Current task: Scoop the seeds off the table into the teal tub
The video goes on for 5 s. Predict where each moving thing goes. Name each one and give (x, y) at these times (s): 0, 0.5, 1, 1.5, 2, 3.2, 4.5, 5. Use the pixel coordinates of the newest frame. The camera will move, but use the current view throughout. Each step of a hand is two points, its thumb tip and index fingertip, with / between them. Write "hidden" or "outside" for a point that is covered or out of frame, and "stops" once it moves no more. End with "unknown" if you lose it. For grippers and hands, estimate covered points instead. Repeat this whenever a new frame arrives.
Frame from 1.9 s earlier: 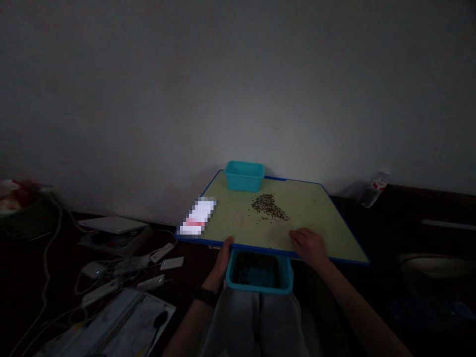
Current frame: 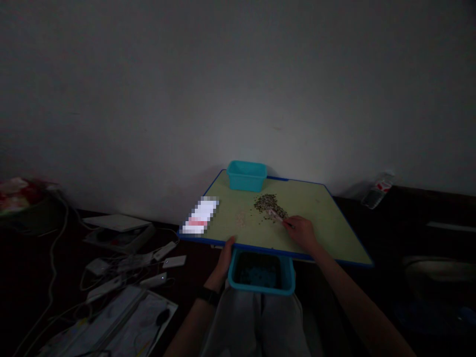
clear plastic scraper: (275, 216) (270, 214) (268, 217) (266, 227) (264, 236) (263, 206) (261, 210) (255, 207)
right hand: (285, 222)/(282, 222) (279, 219)/(275, 219) (277, 222)/(274, 221) (275, 232)/(272, 232) (273, 242)/(272, 243) (269, 214)/(268, 212) (269, 217)/(266, 215) (262, 213)/(261, 213)

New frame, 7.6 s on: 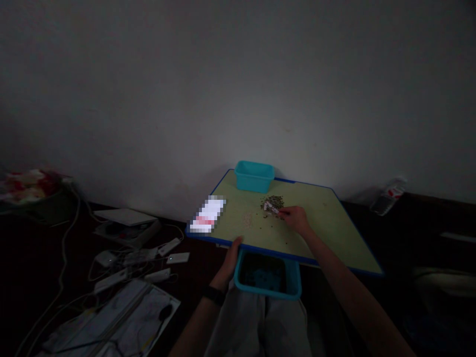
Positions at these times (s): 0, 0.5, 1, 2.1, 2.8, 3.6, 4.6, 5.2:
clear plastic scraper: (271, 208) (266, 206) (267, 209) (267, 217) (282, 220) (287, 212) (285, 213) (288, 215)
right hand: (280, 213)/(277, 210) (274, 211)/(272, 208) (277, 213)/(274, 211) (277, 222)/(274, 219) (291, 226)/(288, 223) (295, 218)/(292, 216) (294, 220)/(291, 218) (297, 221)/(294, 220)

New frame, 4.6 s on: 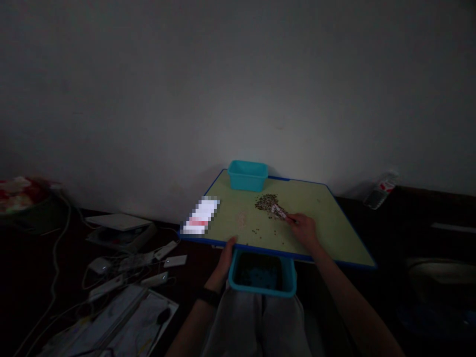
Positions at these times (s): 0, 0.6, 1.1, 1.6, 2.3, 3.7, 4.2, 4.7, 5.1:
clear plastic scraper: (279, 211) (282, 213) (282, 213) (282, 214) (279, 213) (277, 209) (273, 211) (272, 218) (302, 225)
right hand: (288, 218)/(285, 216) (291, 219)/(289, 217) (291, 221)/(289, 220) (291, 221)/(288, 220) (289, 221)/(287, 219) (286, 217)/(283, 216) (283, 218)/(280, 216) (281, 223)/(278, 222) (307, 232)/(306, 231)

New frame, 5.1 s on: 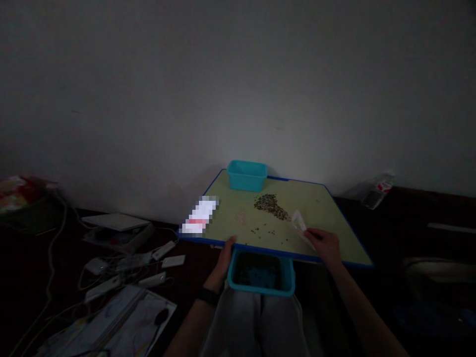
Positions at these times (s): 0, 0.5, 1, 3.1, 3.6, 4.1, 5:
clear plastic scraper: (300, 225) (286, 239) (285, 224) (254, 234) (258, 234) (263, 234) (269, 225)
right hand: (305, 232)/(304, 231) (298, 247)/(295, 246) (296, 234)/(294, 232) (264, 238)/(261, 239) (268, 242)/(265, 242) (273, 241)/(271, 240) (277, 235)/(276, 232)

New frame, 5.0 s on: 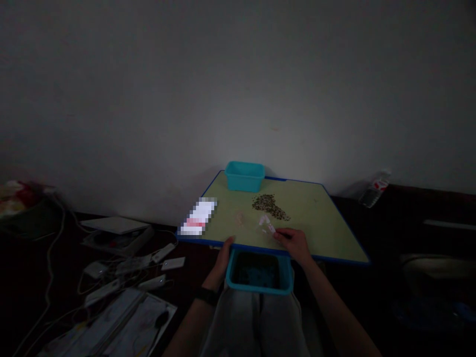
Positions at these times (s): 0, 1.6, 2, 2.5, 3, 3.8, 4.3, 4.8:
clear plastic scraper: (267, 225) (279, 204) (278, 206) (276, 208) (276, 208) stops
right hand: (275, 234)/(274, 232) (287, 211)/(284, 210) (286, 212)/(283, 211) (284, 214)/(282, 213) stops

